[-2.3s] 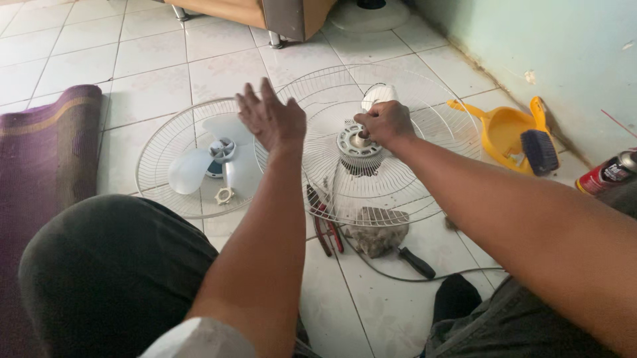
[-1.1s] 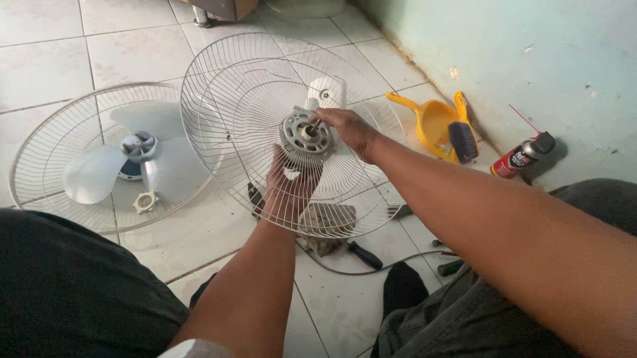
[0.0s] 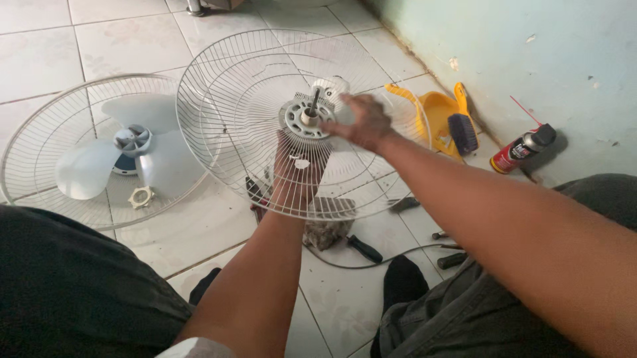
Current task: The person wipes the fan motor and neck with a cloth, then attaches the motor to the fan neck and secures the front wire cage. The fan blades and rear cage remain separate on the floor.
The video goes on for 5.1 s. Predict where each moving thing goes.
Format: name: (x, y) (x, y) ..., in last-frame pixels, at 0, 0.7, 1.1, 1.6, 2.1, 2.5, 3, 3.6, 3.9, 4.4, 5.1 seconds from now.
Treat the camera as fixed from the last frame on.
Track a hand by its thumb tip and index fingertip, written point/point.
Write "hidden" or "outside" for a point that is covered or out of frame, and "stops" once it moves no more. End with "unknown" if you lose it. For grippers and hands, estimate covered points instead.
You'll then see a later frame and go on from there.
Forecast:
white wire fan cage with open hub: (302, 123) (302, 115) (300, 121) (301, 123) (301, 124) (297, 127) (300, 127) (281, 116) (281, 95) (278, 86) (271, 96)
fan motor with white neck: (308, 121) (311, 115) (309, 120) (307, 122) (307, 123) (305, 124) (308, 126) (285, 122) (282, 106) (270, 92) (270, 101)
white plastic lock nut: (140, 197) (140, 197) (140, 197) (140, 197) (140, 197) (140, 197) (140, 197) (140, 197) (140, 197) (114, 174) (66, 132)
left hand: (282, 129)/(303, 118) (292, 131)/(305, 125) (289, 133)/(304, 124) (288, 134)/(302, 124) (283, 138)/(299, 127) (280, 142)/(295, 131) (283, 146)/(298, 132) (261, 129)/(276, 124) (246, 124)/(260, 119) (222, 160)/(237, 152) (247, 124)/(260, 115)
right hand: (318, 129)/(343, 97) (406, 126)/(408, 129) (406, 128)/(409, 128) (409, 133)/(416, 122) (314, 146)/(326, 119) (312, 149)/(324, 121) (312, 151)/(324, 115) (231, 65)/(234, 71) (90, 141)/(82, 144) (151, 194)/(142, 193) (81, 152)/(70, 133)

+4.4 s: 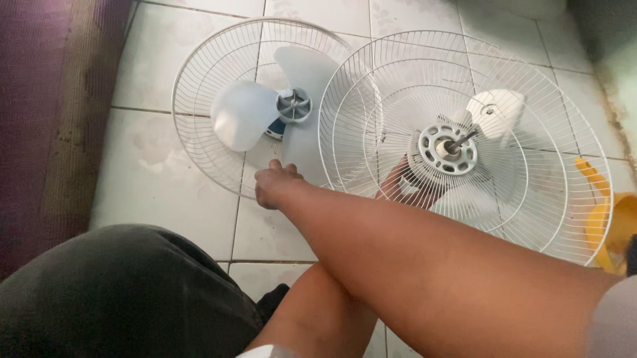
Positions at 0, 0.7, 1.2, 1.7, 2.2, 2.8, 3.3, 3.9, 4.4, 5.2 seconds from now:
white wire fan cage with open hub: (460, 151) (442, 155) (445, 188) (450, 196) (460, 200) (474, 207) (470, 201) (468, 200) (467, 203) (475, 197)
fan motor with white neck: (446, 152) (438, 160) (444, 186) (450, 195) (459, 200) (466, 205) (465, 199) (464, 200) (462, 203) (471, 198)
white plastic lock nut: (256, 173) (239, 130) (459, 165) (476, 185) (479, 183) (483, 197) (483, 193) (480, 191) (480, 194) (484, 183)
left hand: (356, 200)/(373, 196) (399, 173)/(417, 168) (419, 191)/(437, 186) (420, 203)/(439, 200) (427, 207)/(447, 205) (424, 205)/(441, 204) (436, 196)/(450, 193) (437, 196)/(448, 192) (437, 197)/(448, 194) (439, 201)/(449, 196)
right hand: (271, 195)/(262, 185) (246, 157)/(239, 126) (459, 182)/(464, 151) (463, 204)/(464, 178) (459, 200)/(475, 176) (489, 182)/(485, 182) (492, 181)/(483, 181) (473, 205)/(480, 190) (468, 216)/(478, 178) (466, 201)/(484, 176)

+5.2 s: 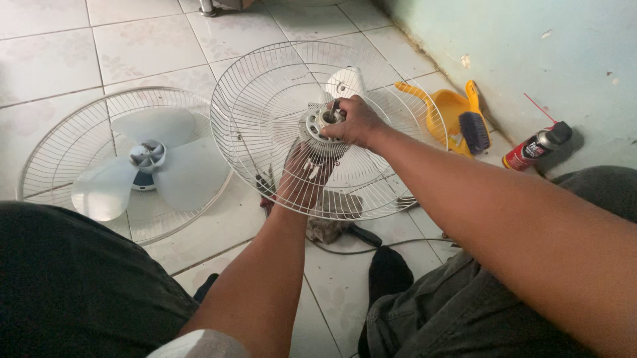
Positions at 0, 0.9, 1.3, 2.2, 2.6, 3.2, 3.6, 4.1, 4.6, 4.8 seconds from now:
white wire fan cage with open hub: (327, 130) (330, 132) (331, 129) (345, 128) (344, 129) (340, 134) (339, 130) stops
left hand: (300, 145)/(311, 139) (303, 146)/(311, 140) (285, 145)/(311, 136) (222, 57)/(220, 61) (343, 100)/(336, 99) (341, 109)/(332, 106) (341, 102)/(331, 102) (341, 102)/(330, 103) (340, 100)/(331, 101) (336, 100)/(328, 100)
right hand: (322, 136)/(331, 113) (323, 135)/(336, 115) (329, 116)/(329, 113) (333, 109)/(335, 116) (332, 111)/(327, 108) (332, 117)/(330, 116) (330, 135)/(339, 114) stops

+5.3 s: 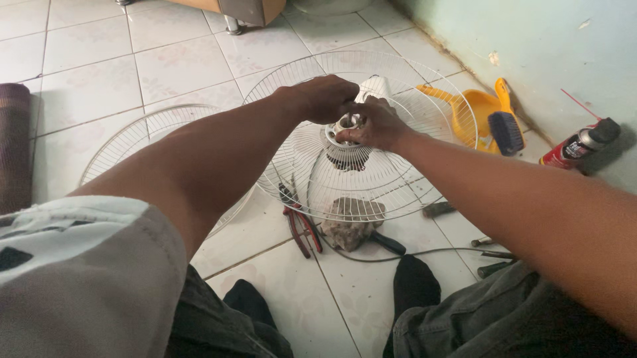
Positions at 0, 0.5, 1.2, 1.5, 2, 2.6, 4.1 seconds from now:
white wire fan cage with open hub: (357, 135) (359, 146) (353, 147) (354, 148) (356, 149) (349, 147) (357, 159)
fan motor with white neck: (346, 145) (348, 155) (345, 156) (347, 155) (348, 157) (343, 158) (354, 166)
white plastic lock nut: (347, 123) (347, 136) (345, 138) (347, 138) (349, 139) (342, 137) (349, 150)
left hand: (360, 106)/(347, 106) (352, 123)/(341, 123) (350, 127)/(344, 125) (349, 126)/(343, 124) (353, 127)/(346, 126) (348, 126)/(341, 124) (342, 144)/(337, 142)
right hand: (338, 141)/(342, 114) (336, 153)/(348, 129) (338, 156)/(345, 134) (338, 158)/(340, 138) (339, 157)/(357, 130) (333, 157)/(360, 133) (346, 172)/(354, 144)

